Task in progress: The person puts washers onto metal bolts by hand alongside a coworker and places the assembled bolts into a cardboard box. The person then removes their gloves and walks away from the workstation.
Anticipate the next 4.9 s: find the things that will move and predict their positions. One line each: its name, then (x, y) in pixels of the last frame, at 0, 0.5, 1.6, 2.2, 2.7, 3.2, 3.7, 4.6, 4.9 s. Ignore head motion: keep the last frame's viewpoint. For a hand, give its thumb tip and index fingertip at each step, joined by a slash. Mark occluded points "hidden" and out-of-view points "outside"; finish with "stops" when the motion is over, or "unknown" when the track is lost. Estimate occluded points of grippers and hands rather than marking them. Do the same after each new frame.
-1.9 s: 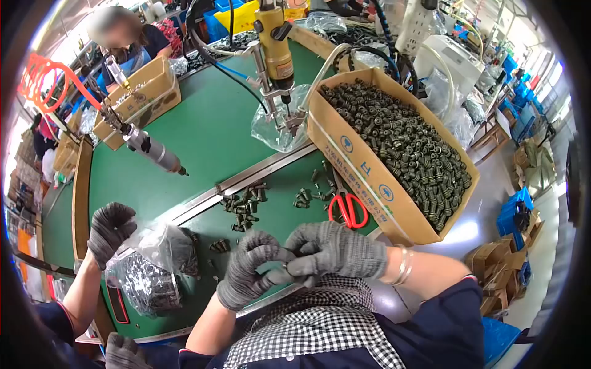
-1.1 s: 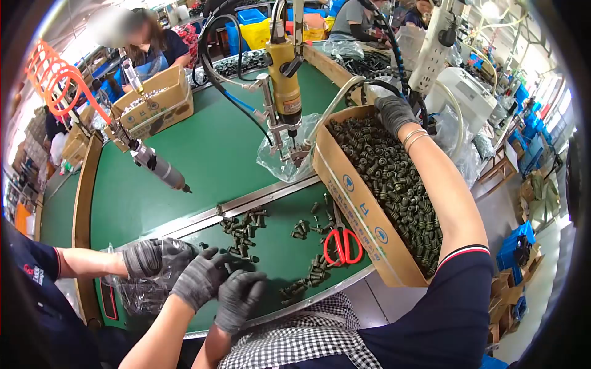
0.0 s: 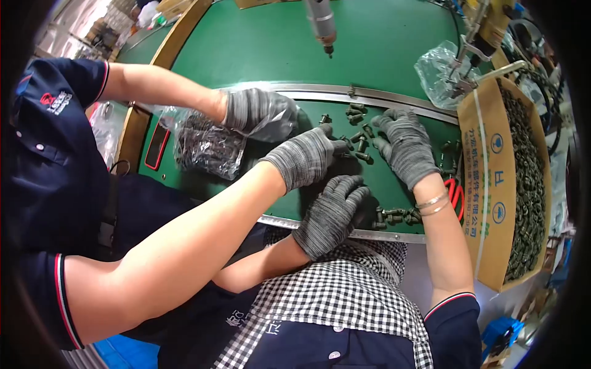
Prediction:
clear plastic washer bag: (274, 120) (274, 120) (274, 120) (278, 60) (306, 55) (363, 181) (312, 208) (300, 177) (291, 172)
left hand: (361, 209)/(367, 189) (309, 209)/(307, 198) (279, 169)/(271, 164) (318, 197)/(314, 182) (313, 171)/(298, 148) (300, 201)/(322, 190) (278, 249)/(269, 221) (304, 227)/(279, 169) (300, 184)/(285, 161)
right hand: (378, 142)/(376, 124) (330, 148)/(328, 123) (351, 136)/(351, 121) (294, 88)/(307, 62) (323, 90)/(329, 73) (357, 242)/(358, 211) (334, 238)/(316, 218) (339, 152)/(345, 147) (322, 138)/(329, 124)

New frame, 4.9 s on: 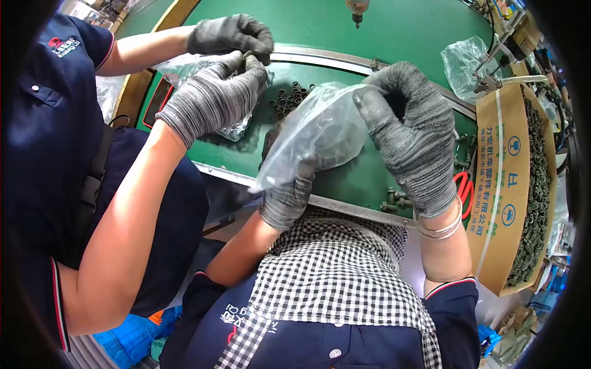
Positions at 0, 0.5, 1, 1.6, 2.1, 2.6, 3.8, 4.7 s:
clear plastic washer bag: (316, 132) (368, 76) (411, 23) (405, 26) (401, 23) (394, 20) (364, 84) (449, 29)
pile of metal washers: hidden (340, 154) (342, 134) (338, 130) stops
left hand: (317, 151)/(301, 124) (343, 146)/(308, 80) (346, 178)/(318, 117) (347, 152)/(331, 124) (343, 150)/(338, 134) (290, 128)/(263, 101) (290, 98)/(292, 90) (250, 144)/(235, 133)
right hand: (356, 98)/(364, 85) (366, 78)/(375, 63) (423, 16)/(437, 20) (441, 46)/(448, 44) (417, 9)/(437, 6) (411, 17)/(423, 12) (394, 100)/(418, 85) (477, 43)/(485, 44)

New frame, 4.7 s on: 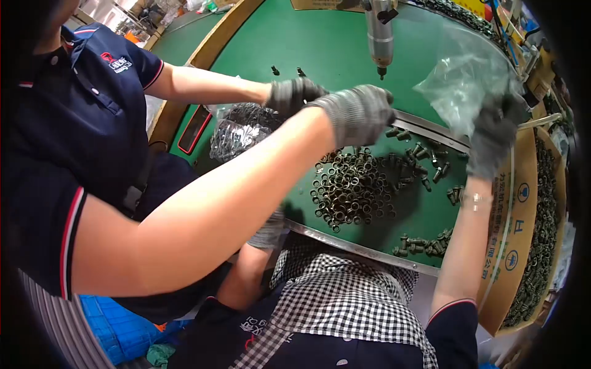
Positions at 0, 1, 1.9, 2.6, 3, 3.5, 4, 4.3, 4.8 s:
clear plastic washer bag: (466, 83) (427, 64) stops
dark metal bolt: hidden hidden (399, 193) (356, 180) (360, 181) (395, 199) (516, 279) (548, 258) hidden
left hand: (282, 184)/(270, 172) (353, 199)/(347, 174) (346, 186)/(340, 176) (350, 188)/(348, 180) (353, 193)/(353, 181) (389, 203)/(391, 190) (425, 255)/(436, 230) (395, 217)/(405, 204) (352, 195)/(351, 187)
right hand: (492, 94)/(500, 94) (427, 167)/(430, 149) (407, 196)/(408, 183) (365, 178)/(364, 167) (367, 181)/(366, 170) (395, 205)/(400, 195) (514, 285)/(525, 271) (550, 263)/(554, 259) (451, 264)/(456, 256)

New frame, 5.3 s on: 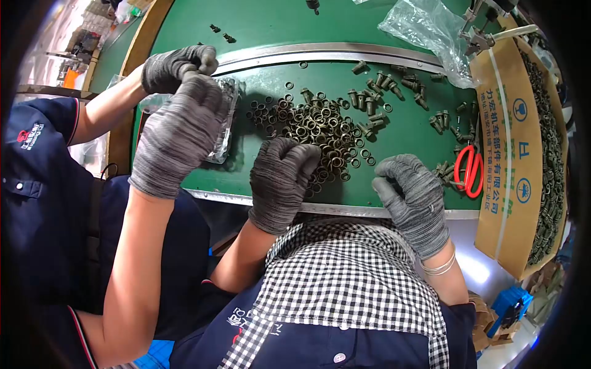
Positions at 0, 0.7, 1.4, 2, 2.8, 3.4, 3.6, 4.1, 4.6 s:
dark metal bolt: (379, 175) (361, 167) (386, 138) hidden hidden hidden hidden hidden hidden
dark metal bolt: hidden hidden hidden hidden hidden (420, 147) (417, 150) (412, 155) (435, 217)
left hand: (312, 157)/(310, 146) (353, 168)/(355, 158) (346, 178)/(349, 159) (360, 162)/(360, 142) (344, 155)/(346, 142) (400, 148)/(403, 141) (397, 150)/(406, 142) (404, 159)/(413, 139) (429, 241)/(443, 204)
right hand: (379, 184)/(383, 173) (365, 179)/(373, 161) (388, 145)/(391, 135) (388, 125)/(383, 110) (406, 153)/(415, 134) (430, 155)/(425, 138) (427, 158)/(426, 139) (414, 164)/(418, 150) (443, 230)/(449, 205)

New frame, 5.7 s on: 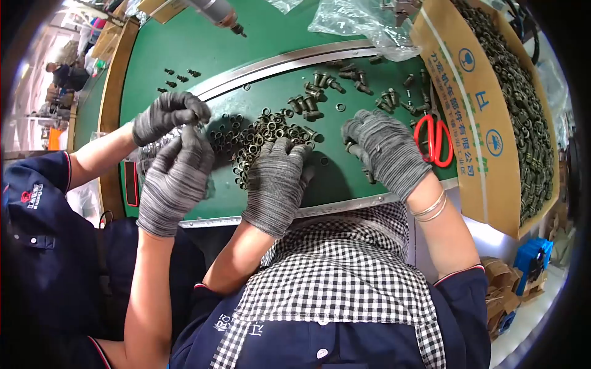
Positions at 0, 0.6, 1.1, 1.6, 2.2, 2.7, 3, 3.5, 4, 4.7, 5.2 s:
dark metal bolt: hidden (363, 128) (363, 134) (364, 120) (349, 144) (347, 144) (349, 150) (478, 173) hidden hidden hidden
left hand: (310, 171)/(306, 150) (302, 152)/(302, 142) (302, 150)/(303, 135) (301, 149)/(303, 141) (333, 152)/(335, 139) (333, 141)/(340, 130) (342, 145)/(347, 130) (389, 187)/(384, 132) (331, 151)/(330, 135) (280, 154)/(272, 137) (285, 142)/(277, 132)
right hand: (358, 144)/(352, 135) (367, 135)/(369, 124) (367, 143)/(369, 130) (366, 127)/(370, 117) (361, 148)/(360, 134) (358, 149)/(358, 135) (353, 154)/(361, 142) (468, 214)/(479, 161) (542, 131)/(550, 122) (344, 124)/(345, 109) (349, 142)/(354, 129)

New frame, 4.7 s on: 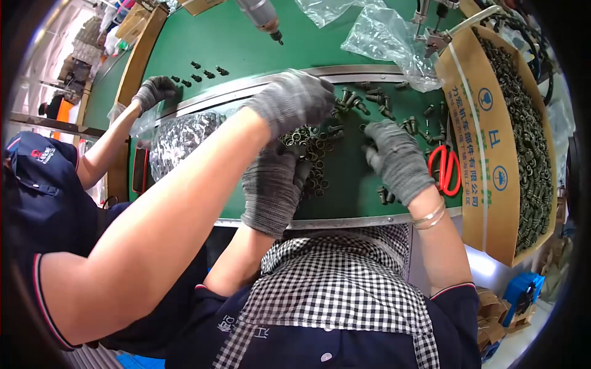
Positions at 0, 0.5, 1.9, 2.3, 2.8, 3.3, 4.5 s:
dark metal bolt: hidden (374, 156) (299, 156) (309, 161) (409, 207) hidden hidden
left hand: (303, 165)/(297, 147) (308, 154)/(301, 143) (293, 163)/(285, 147) (304, 171)/(298, 152) (357, 190)/(352, 172) (308, 169)/(310, 154) (318, 144)/(318, 132)
right hand: (366, 145)/(369, 131) (371, 162)/(376, 151) (307, 160)/(308, 152) (315, 159)/(309, 164) (415, 229)/(399, 204) (547, 186)/(557, 173) (390, 120)/(390, 113)

